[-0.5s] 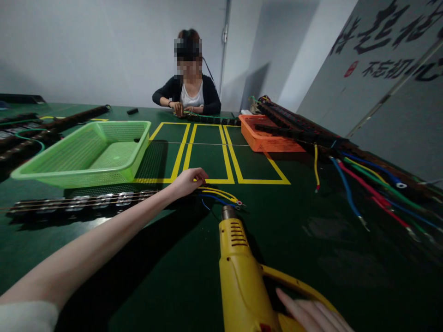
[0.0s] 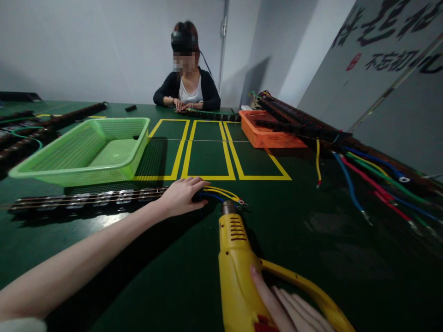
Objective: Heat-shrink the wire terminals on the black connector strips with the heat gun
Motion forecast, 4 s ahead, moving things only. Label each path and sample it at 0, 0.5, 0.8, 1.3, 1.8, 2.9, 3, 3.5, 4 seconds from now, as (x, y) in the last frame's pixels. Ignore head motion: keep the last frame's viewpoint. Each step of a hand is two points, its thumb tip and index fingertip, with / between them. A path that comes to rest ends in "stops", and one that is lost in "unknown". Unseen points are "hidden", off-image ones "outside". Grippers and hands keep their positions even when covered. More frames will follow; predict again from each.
yellow heat gun: hidden (216, 274) (205, 272) (217, 271) (241, 274) (218, 257) (229, 264) (256, 268) (253, 262)
black connector strip with colored wires: (118, 200) (116, 200) (116, 199) (114, 199) (112, 200) (110, 200) (111, 200) (108, 200) (107, 201)
left hand: (207, 200)/(210, 186) (199, 201)/(207, 184) (197, 197)/(206, 183) (198, 197)/(207, 191) stops

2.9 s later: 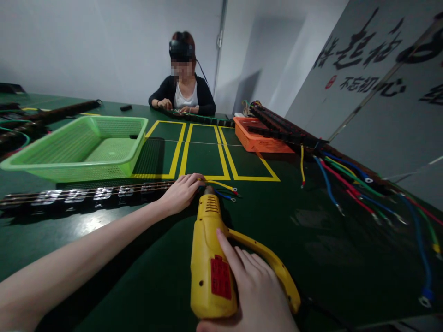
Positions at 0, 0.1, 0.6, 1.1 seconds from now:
yellow heat gun: (213, 254) (224, 259) (247, 260) (244, 256)
right hand: outside/(221, 230) outside/(230, 230) (270, 311)/(271, 246) (273, 266)/(271, 239)

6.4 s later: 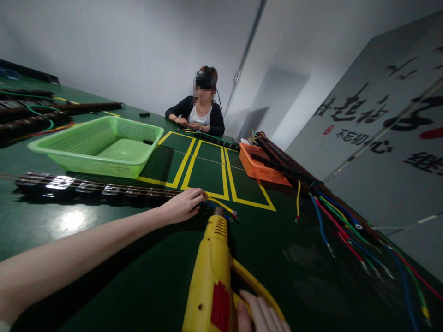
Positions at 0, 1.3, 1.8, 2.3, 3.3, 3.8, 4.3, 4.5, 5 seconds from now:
yellow heat gun: hidden hidden hidden (209, 273) (212, 276) (213, 278) (213, 281) (200, 277) (188, 268)

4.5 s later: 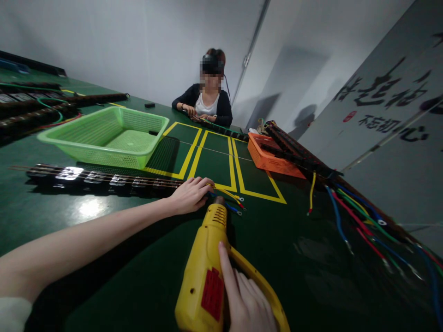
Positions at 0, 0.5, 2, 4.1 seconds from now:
yellow heat gun: (208, 267) (195, 258) (220, 275) (230, 280)
right hand: (183, 324)/(224, 242) (158, 325)/(210, 235) (200, 310)/(235, 249) (228, 324)/(246, 256)

